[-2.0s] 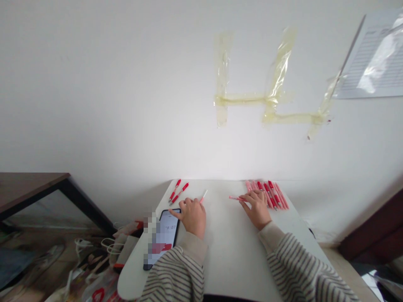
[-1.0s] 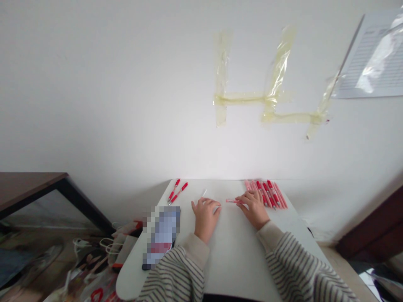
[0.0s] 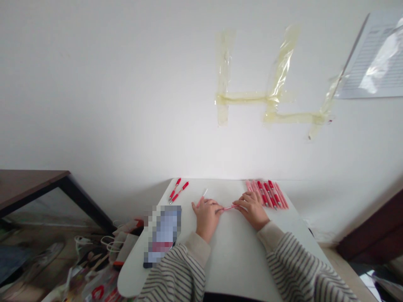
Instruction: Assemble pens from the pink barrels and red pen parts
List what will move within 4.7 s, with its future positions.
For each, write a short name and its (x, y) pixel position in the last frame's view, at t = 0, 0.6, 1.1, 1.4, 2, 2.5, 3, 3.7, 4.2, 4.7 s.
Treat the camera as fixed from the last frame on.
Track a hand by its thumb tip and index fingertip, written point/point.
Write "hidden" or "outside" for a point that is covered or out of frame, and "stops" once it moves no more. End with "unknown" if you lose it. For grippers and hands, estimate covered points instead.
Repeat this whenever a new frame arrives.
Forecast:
left hand: (222, 211)/(224, 210) (223, 211)/(225, 210) (218, 208)/(220, 208) (214, 207)/(215, 206) (214, 204)/(213, 207) (214, 205)/(212, 204) (222, 211)/(222, 208) (224, 211)/(224, 210) stops

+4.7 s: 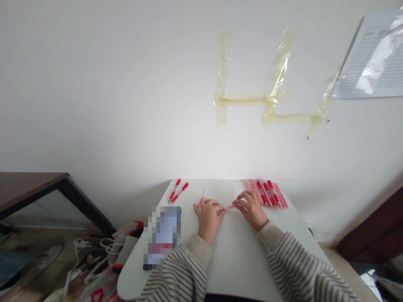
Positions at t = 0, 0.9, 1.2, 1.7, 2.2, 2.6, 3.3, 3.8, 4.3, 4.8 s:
left hand: (224, 212)/(225, 211) (215, 210)/(216, 209) (216, 210)/(217, 209) (216, 210)/(217, 208) (207, 204)/(208, 201) (206, 205)/(206, 201) (205, 206)/(206, 201) (201, 205)/(202, 200) (200, 203)/(199, 203) (201, 201)/(201, 201)
right hand: (236, 204)/(232, 203) (236, 205)/(233, 202) (235, 206)/(232, 206) (233, 210)/(229, 206) (233, 205)/(226, 206) (229, 203)/(223, 205) (230, 203)/(226, 202) (229, 204)/(224, 205) (234, 202)/(229, 200) (235, 200)/(231, 199)

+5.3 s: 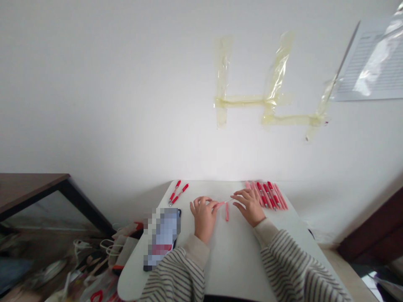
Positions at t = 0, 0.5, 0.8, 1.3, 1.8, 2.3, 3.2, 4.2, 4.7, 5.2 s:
pink pen barrel: (218, 205) (218, 204) (215, 203) (212, 203) (208, 201) (201, 201) hidden hidden hidden hidden
left hand: (217, 206)/(219, 205) (217, 207)/(220, 205) (213, 206)/(216, 204) (210, 205)/(213, 202) (206, 204)/(207, 202) (201, 203)/(200, 205) (208, 205)/(207, 200) (215, 207)/(216, 207) (218, 212)/(218, 214) (219, 216)/(219, 217)
right hand: (234, 202)/(231, 197) (235, 201)/(231, 200) (238, 198)/(235, 197) (240, 197)/(237, 196) (241, 196)/(238, 195) (241, 196)/(238, 196) (239, 198)/(236, 197) stops

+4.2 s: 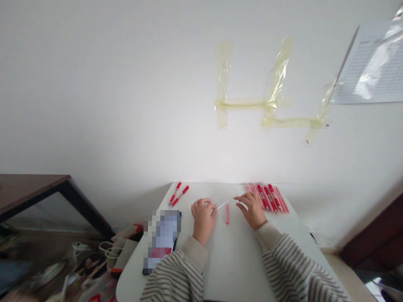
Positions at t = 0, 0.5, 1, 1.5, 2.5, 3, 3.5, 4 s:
pink pen barrel: hidden hidden hidden hidden (214, 209) (215, 210) (215, 204) (224, 211)
left hand: (215, 210)/(217, 209) (218, 215)/(219, 217) (220, 219)/(219, 220) (219, 218)/(219, 217) (213, 209)/(210, 211) (214, 212)/(212, 216) (212, 208)/(212, 209) (223, 211)/(222, 211)
right hand: (237, 203)/(234, 198) (239, 201)/(235, 198) (239, 202)/(235, 199) (240, 202)/(235, 200) (241, 202)/(235, 200) (240, 201)/(236, 200) (237, 203)/(233, 200) (232, 210)/(228, 208)

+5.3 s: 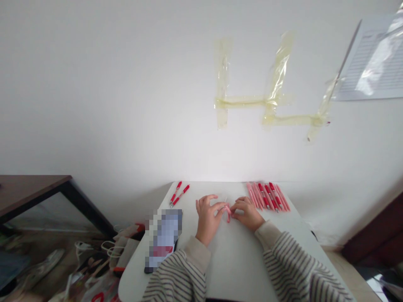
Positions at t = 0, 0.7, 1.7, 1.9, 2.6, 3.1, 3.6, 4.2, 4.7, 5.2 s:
pink pen barrel: (227, 208) (226, 207) (228, 210) (228, 210) (225, 206) (204, 207) (206, 207) (209, 207) (210, 207) (204, 208)
left hand: (224, 208)/(227, 205) (227, 210)/(228, 203) (225, 211)/(228, 207) (224, 211)/(227, 208) (220, 208)/(221, 207) (200, 210)/(201, 210) (204, 211)/(204, 213) (211, 213)/(209, 212) (209, 212)/(208, 212) (203, 212)/(204, 214)
right hand: (232, 215)/(230, 213) (236, 209)/(235, 208) (230, 212)/(227, 208) (230, 212)/(227, 209) (243, 238)/(235, 223) (238, 232)/(234, 211) (228, 210)/(227, 195) (252, 208)/(243, 202) (257, 218)/(249, 219) (252, 212)/(245, 210)

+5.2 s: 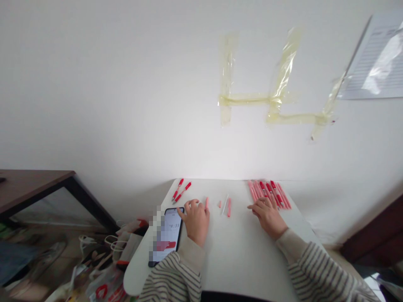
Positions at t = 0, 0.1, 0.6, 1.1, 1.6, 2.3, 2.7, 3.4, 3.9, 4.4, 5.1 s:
left hand: (205, 209)/(206, 211) (205, 209)/(206, 211) (205, 208)/(205, 210) (204, 206)/(204, 210) (205, 205)/(203, 210) (217, 220)/(217, 214) (214, 215)/(212, 216) (216, 204)/(213, 205) (216, 205)/(213, 205) (208, 222)/(205, 213) (211, 213)/(210, 202)
right hand: (254, 209)/(247, 208) (251, 206)/(245, 207) (235, 199)/(225, 199) (220, 203)/(215, 205) (215, 203)/(213, 207) (233, 208)/(230, 208) (240, 202)/(238, 202) (241, 203)/(238, 204) (241, 204)/(238, 204) (240, 214)/(234, 208) (240, 201)/(232, 196)

